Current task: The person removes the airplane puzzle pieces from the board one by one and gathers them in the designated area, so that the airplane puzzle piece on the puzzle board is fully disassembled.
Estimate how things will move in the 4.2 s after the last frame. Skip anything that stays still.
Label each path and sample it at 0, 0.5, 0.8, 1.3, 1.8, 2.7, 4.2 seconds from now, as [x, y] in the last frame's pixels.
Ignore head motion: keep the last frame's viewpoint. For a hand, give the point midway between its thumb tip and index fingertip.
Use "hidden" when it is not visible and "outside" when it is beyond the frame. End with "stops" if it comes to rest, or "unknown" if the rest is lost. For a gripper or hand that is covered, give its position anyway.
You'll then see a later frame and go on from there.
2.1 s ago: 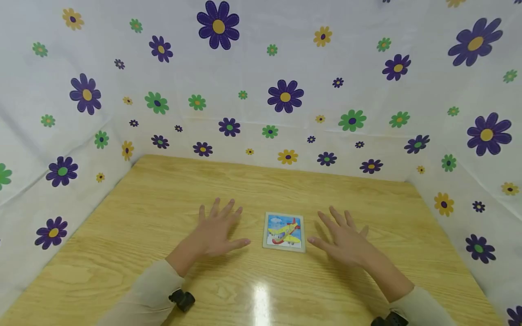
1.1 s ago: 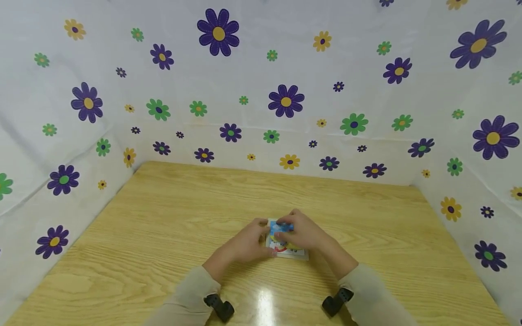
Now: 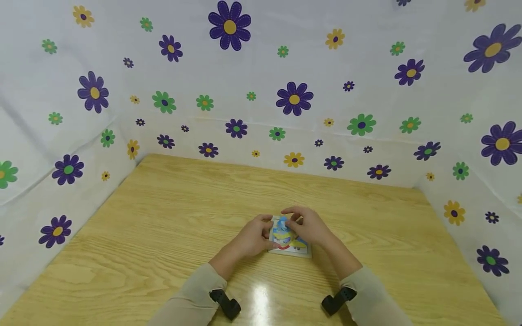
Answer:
blue cloud corner puzzle piece: [283, 223] [303, 221] [315, 222] [316, 225] stops
blue sky edge puzzle piece: [291, 225] [291, 225] [291, 225] [291, 225] [291, 225] [291, 224] [330, 219]
right hand: [284, 216] [303, 218] [315, 218] [318, 220] [303, 218] [283, 223] [328, 217]

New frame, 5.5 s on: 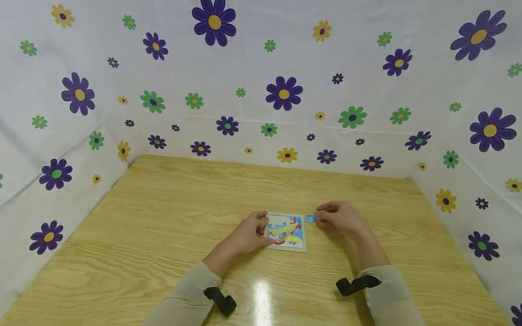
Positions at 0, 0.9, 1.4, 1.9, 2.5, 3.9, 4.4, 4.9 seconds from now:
airplane tail corner puzzle piece: [296, 223] [294, 223] [295, 223] [298, 221] [309, 221] [348, 219] stops
right hand: [316, 210] [291, 223] [291, 222] [292, 221] [310, 216] [348, 218] [343, 215] [324, 208]

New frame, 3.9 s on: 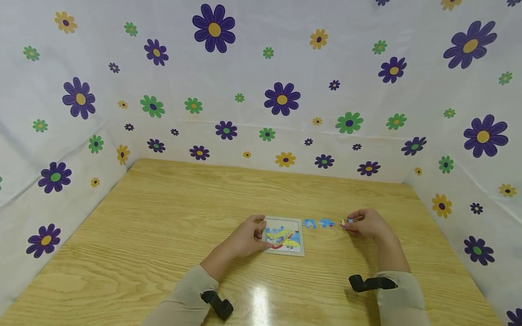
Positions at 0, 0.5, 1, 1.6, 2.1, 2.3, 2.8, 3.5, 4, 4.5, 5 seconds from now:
yellow wingtip edge puzzle piece: [272, 235] [272, 235] [272, 235] [272, 235] [271, 234] [272, 234] [273, 234] [303, 226] [310, 234] stops
right hand: [346, 222] [341, 219] [322, 212] [287, 222] [275, 229] [275, 230] [279, 230] [306, 221] [312, 230] [310, 233] [301, 226]

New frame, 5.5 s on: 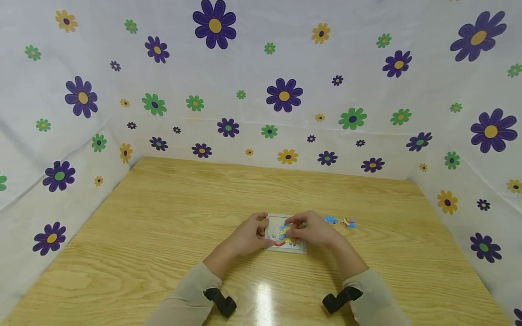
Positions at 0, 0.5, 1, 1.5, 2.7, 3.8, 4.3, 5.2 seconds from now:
yellow fuselage center puzzle piece: [285, 231] [285, 229] [292, 231] [305, 230] [332, 232] stops
right hand: [286, 226] [287, 224] [294, 225] [310, 225] [333, 229] [322, 222] [301, 228] [300, 229]

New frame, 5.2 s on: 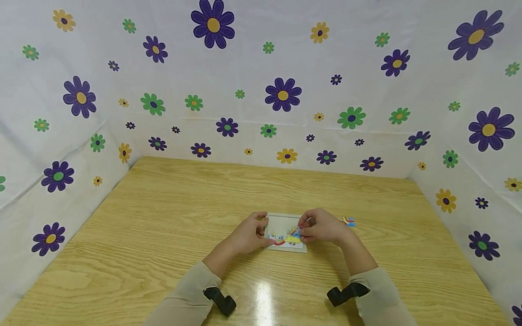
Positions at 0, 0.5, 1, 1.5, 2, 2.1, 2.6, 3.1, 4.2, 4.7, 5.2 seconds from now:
blue and yellow edge puzzle piece: [296, 232] [299, 232] [311, 228] [319, 225] [316, 220] [315, 218] [320, 219] [344, 229] hidden hidden [347, 233]
right hand: [299, 228] [301, 227] [313, 223] [323, 226] [316, 220] [314, 216] [316, 220] [342, 229] [322, 227] [296, 227] [276, 235]

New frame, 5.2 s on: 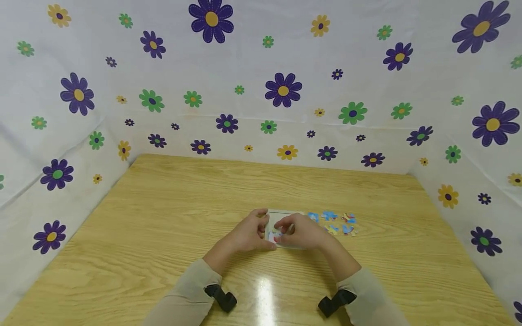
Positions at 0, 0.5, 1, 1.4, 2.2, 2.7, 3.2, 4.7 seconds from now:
red propeller corner puzzle piece: [276, 237] [275, 236] [278, 235] [289, 237] [314, 245] [313, 246] hidden hidden
right hand: [276, 232] [275, 232] [277, 229] [290, 231] [312, 239] [314, 243] [303, 237] [299, 229]

